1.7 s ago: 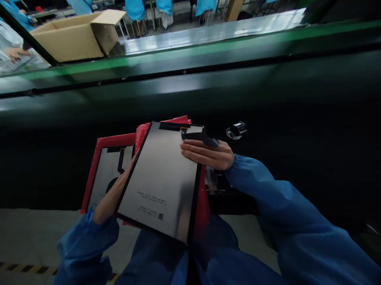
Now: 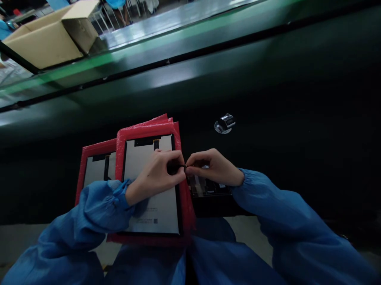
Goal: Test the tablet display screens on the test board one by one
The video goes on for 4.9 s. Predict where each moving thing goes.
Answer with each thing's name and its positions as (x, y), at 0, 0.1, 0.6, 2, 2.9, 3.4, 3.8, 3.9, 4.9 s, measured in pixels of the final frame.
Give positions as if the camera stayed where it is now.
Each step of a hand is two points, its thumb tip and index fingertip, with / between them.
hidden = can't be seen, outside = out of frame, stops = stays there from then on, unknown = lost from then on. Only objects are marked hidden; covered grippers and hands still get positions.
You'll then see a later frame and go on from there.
orange test board flex cable: (190, 170) (190, 170) (202, 170) (201, 170) (189, 171) (173, 175) stops
left hand: (182, 168)/(181, 171) (183, 168)/(181, 170) (116, 175)/(118, 178) (82, 176)/(86, 166) (129, 152)/(139, 186) (152, 179)/(154, 178) (152, 169)/(151, 180) (159, 169)/(163, 175) (166, 172)/(167, 185)
right hand: (184, 171)/(185, 172) (183, 171)/(185, 172) (223, 120)/(221, 112) (197, 174)/(194, 156) (181, 165)/(177, 171) (169, 174)/(168, 179) stops

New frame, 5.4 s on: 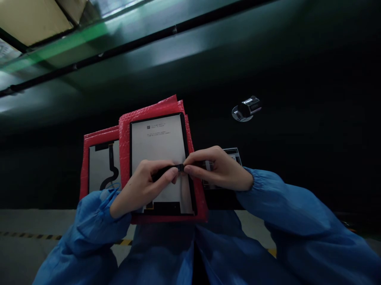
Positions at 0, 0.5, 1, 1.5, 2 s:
orange test board flex cable: (185, 166) (184, 168) (185, 169) (196, 157) (196, 157)
left hand: (180, 167)/(176, 183) (182, 173)/(178, 185) (182, 171)/(181, 185) (146, 174)/(153, 165) (134, 197)/(130, 203)
right hand: (183, 170)/(182, 174) (182, 170)/(181, 173) (184, 173)/(182, 174) (193, 170)/(185, 158) (173, 217)/(173, 180)

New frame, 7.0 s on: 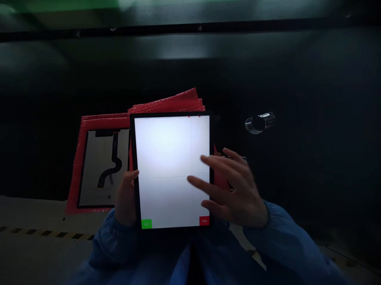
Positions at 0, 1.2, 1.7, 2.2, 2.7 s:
clear protective film: hidden (172, 175) (163, 175) (162, 183) (160, 161)
right hand: (202, 193)/(192, 173) (202, 130)/(209, 136) (181, 222)/(196, 221) (187, 253)/(201, 248) (162, 143)/(145, 107)

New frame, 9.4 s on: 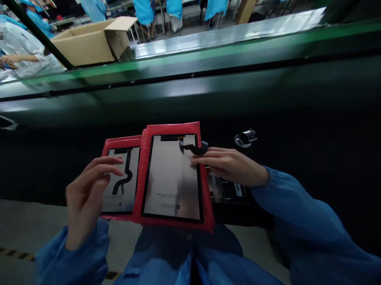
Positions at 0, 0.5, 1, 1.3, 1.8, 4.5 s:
orange test board flex cable: hidden (215, 167) (212, 171) (218, 174) stops
left hand: (110, 172)/(121, 174) (211, 164)/(213, 162) (211, 171)/(209, 171) (186, 158)/(189, 166) (143, 163)/(142, 167) (160, 213)/(168, 203)
right hand: (206, 160)/(189, 159) (216, 172)/(216, 174) (215, 168)/(218, 177) (231, 157)/(223, 156) (253, 138)/(252, 125) unknown

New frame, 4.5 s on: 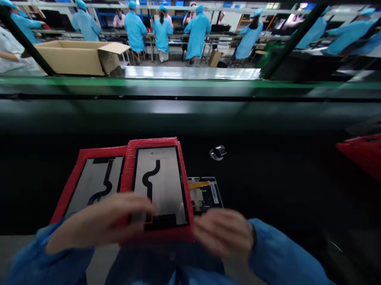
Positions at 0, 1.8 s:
orange test board flex cable: (198, 184) (187, 173)

